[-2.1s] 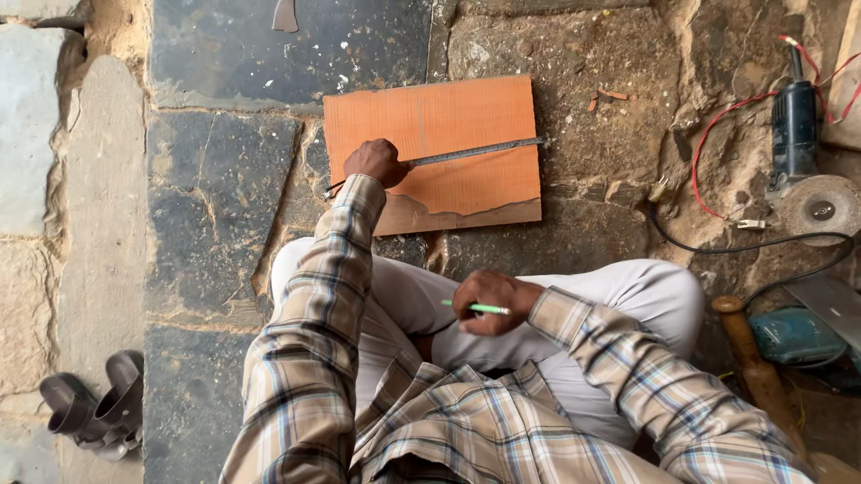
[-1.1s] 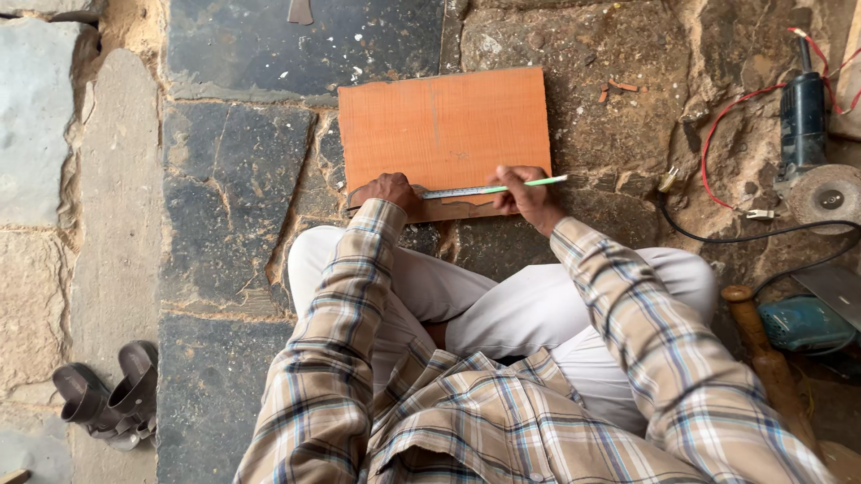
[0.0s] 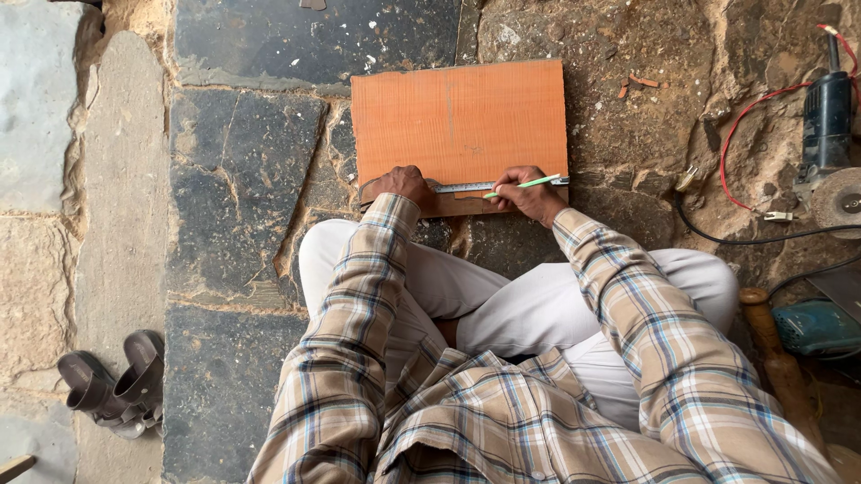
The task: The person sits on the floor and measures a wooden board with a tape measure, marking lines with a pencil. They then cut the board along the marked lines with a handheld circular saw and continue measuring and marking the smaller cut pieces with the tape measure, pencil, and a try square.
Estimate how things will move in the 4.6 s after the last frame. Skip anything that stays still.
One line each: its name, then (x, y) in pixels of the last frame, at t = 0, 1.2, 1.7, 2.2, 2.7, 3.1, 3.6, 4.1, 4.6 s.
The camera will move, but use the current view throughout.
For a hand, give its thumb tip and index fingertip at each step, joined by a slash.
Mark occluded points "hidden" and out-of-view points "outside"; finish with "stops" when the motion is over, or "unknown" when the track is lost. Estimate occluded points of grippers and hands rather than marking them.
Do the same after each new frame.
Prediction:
orange wooden board: (459, 137) (468, 134) (477, 136) (483, 142) (482, 141) (482, 150) (520, 163) (507, 212) (497, 146)
blue tape measure: (457, 187) (361, 83) (370, 80) (451, 136) (477, 116) (476, 93) (492, 197) (505, 283) (428, 154)
green pencil: (523, 186) (631, 124) (662, 116) (588, 152) (578, 149) (592, 134) (638, 166) (650, 211) (651, 162)
left hand: (429, 191)/(415, 187) (345, 125)/(349, 139) (345, 125)/(350, 135) (408, 153)/(396, 158) (417, 120)/(409, 119) (435, 100)/(425, 116) (415, 212)/(404, 221) (427, 300)/(420, 297) (391, 191)/(380, 201)
right hand: (491, 183)/(490, 188) (576, 122)/(581, 118) (597, 130)/(599, 132) (578, 141)/(590, 141) (566, 135)/(590, 125) (559, 116)/(583, 120) (604, 154)/(614, 134) (609, 203)/(613, 177) (594, 142)/(601, 140)

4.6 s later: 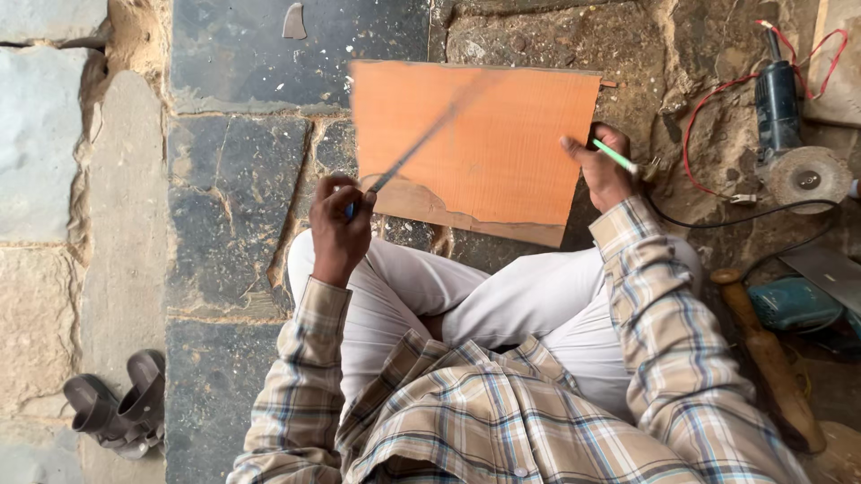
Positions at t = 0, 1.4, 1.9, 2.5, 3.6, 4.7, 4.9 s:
orange wooden board: (471, 151) (475, 109) (477, 109) (471, 111) (435, 116) (432, 122) (432, 122)
blue tape measure: (404, 160) (481, 175) (479, 175) (480, 182) (452, 193) (441, 200) (444, 201)
green pencil: (613, 155) (599, 132) (593, 128) (565, 148) (542, 167) (528, 177) (530, 177)
left hand: (371, 196)/(362, 206) (444, 159)/(437, 164) (441, 154)/(433, 148) (442, 170)/(433, 176) (410, 200)/(406, 200) (393, 234)/(394, 220) (395, 232)/(387, 226)
right hand: (559, 140)/(566, 138) (567, 103)/(569, 104) (559, 100)/(561, 106) (543, 148)/(545, 159) (505, 161)/(512, 155) (496, 169)/(512, 170) (497, 172)/(513, 171)

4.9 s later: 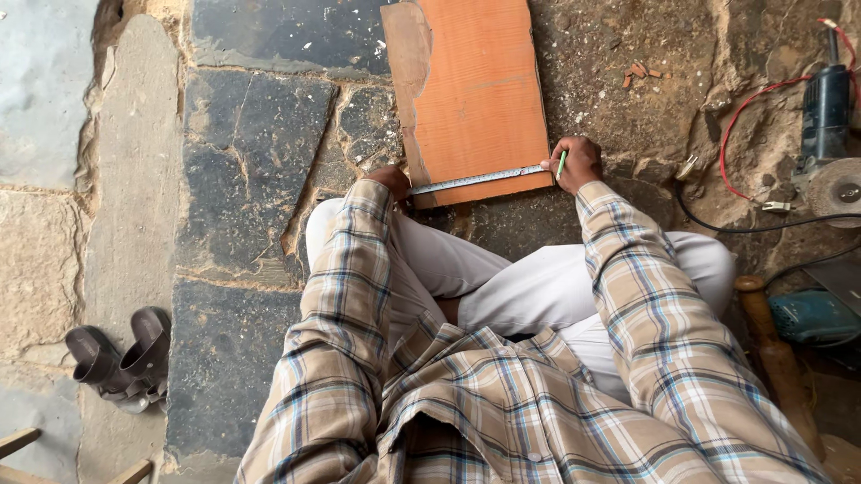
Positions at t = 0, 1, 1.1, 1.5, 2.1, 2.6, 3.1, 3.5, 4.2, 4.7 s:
right hand: (528, 156)/(544, 157) (495, 169)/(495, 167) (496, 171)/(495, 168) (492, 165)/(496, 165) (488, 164)/(493, 168) (499, 160)/(500, 165) stops

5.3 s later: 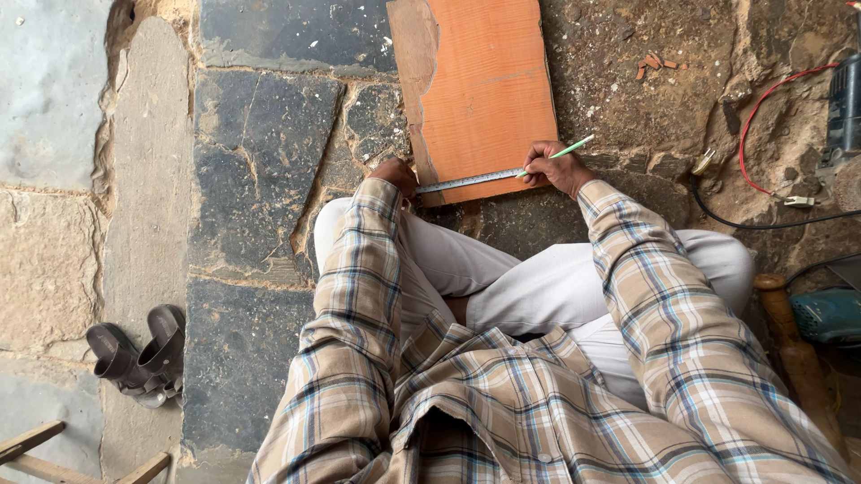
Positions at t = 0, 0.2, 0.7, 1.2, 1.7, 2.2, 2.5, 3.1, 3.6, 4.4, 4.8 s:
green pencil: (561, 153) (561, 153) (560, 153) (560, 155) (559, 156) (557, 156) (575, 147) (522, 175) (534, 170) (533, 168) (538, 162)
left hand: (418, 194)/(422, 190) (418, 194)/(423, 190) (418, 192)/(423, 189) (418, 194)/(423, 190) (417, 192)/(423, 187) (418, 191)/(422, 187) (421, 189)/(420, 188) (411, 198)/(412, 198) (417, 205)/(408, 204) (432, 194)/(418, 200) (423, 195)/(416, 187)
right hand: (509, 156)/(510, 161) (510, 156)/(511, 160) (510, 155)/(511, 160) (510, 155)/(512, 159) (511, 156)/(513, 160) (510, 158)/(512, 164) (523, 125)/(522, 138) (490, 174)/(486, 170) (494, 165)/(492, 161) (498, 166)/(494, 157) (485, 155)/(489, 163)

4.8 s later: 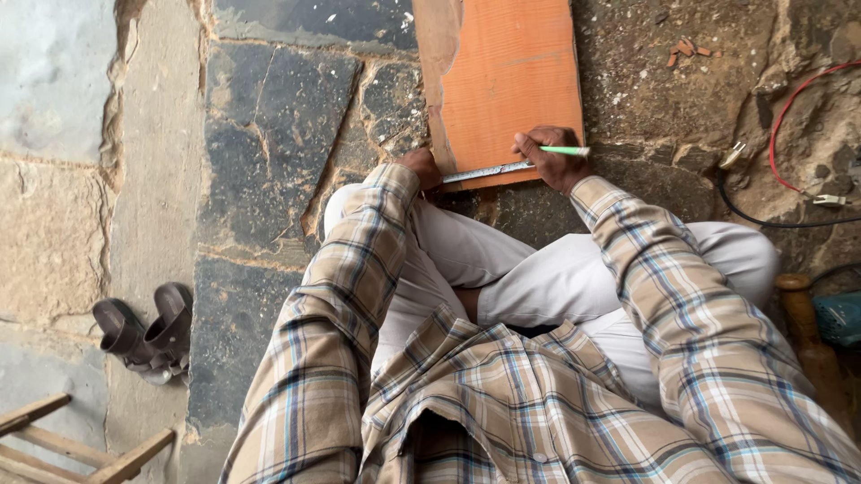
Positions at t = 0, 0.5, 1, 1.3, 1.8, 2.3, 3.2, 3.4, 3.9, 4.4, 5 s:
blue tape measure: (480, 172) (464, 177) (463, 176) (461, 175) (394, 149) (386, 156) (401, 164) stops
green pencil: (560, 149) (528, 171) (524, 170) (540, 162) (621, 404) (630, 378) outside (673, 240) (582, 153) (605, 124) (573, 115)
black try square: hidden hidden hidden hidden hidden hidden (828, 386) (637, 158) (508, 143) (512, 134) (516, 134)
left hand: (438, 180)/(430, 172) (440, 177)/(435, 164) (439, 177)/(433, 165) (428, 183)/(422, 175) (407, 120)/(409, 123) (384, 147)/(380, 131) (525, 250)/(537, 220) (553, 277)/(572, 213) (491, 214)/(516, 169) (493, 201)/(526, 170) (505, 206)/(533, 166)
right hand: (505, 140)/(508, 149) (487, 169)/(492, 170) (487, 173)/(493, 173) (494, 154)/(498, 159) (589, 342)/(592, 332) (651, 364)/(652, 359) (785, 389)/(836, 365) (620, 229)/(643, 198) (561, 138)/(566, 144) (572, 114)/(573, 124) (585, 115)/(569, 113)

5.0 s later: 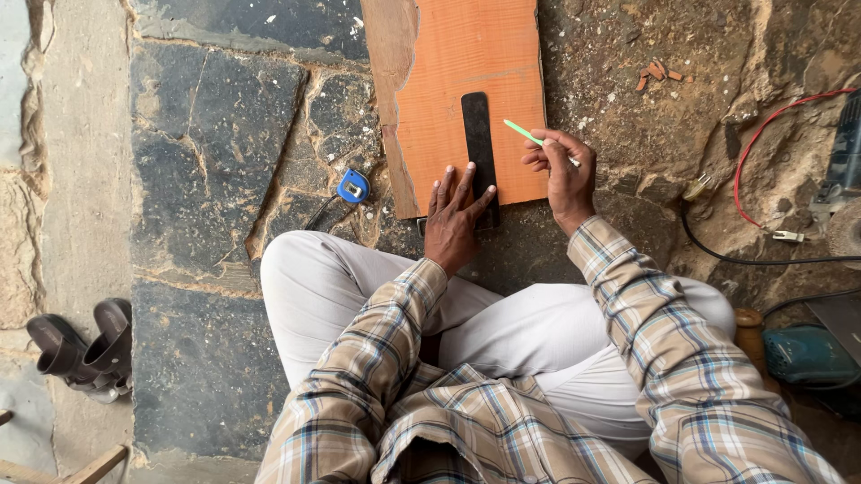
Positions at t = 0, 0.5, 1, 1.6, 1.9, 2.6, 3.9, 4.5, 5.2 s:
green pencil: (535, 140) (534, 133) (524, 137) (520, 135) (514, 149) (535, 42) (473, 156) (470, 168) (477, 163)
black try square: (479, 152) (481, 151) (480, 150) (480, 150) (480, 149) (483, 150) (427, 165) (433, 162) (434, 162)
left hand: (466, 227)/(495, 188) (466, 221)/(493, 185) (466, 223)/(489, 183) (465, 226)/(486, 182) (465, 224)/(487, 182) (467, 215)/(488, 180) (442, 204)/(419, 194) (428, 211)/(429, 149) (428, 211)/(431, 147)
right hand: (547, 142)/(532, 137) (538, 137)/(535, 131) (532, 141)/(527, 135) (526, 144)/(524, 136) (521, 159)/(518, 159) (531, 29)/(524, 32) (486, 223)/(480, 183) (494, 222)/(482, 193) (485, 205)/(483, 184)

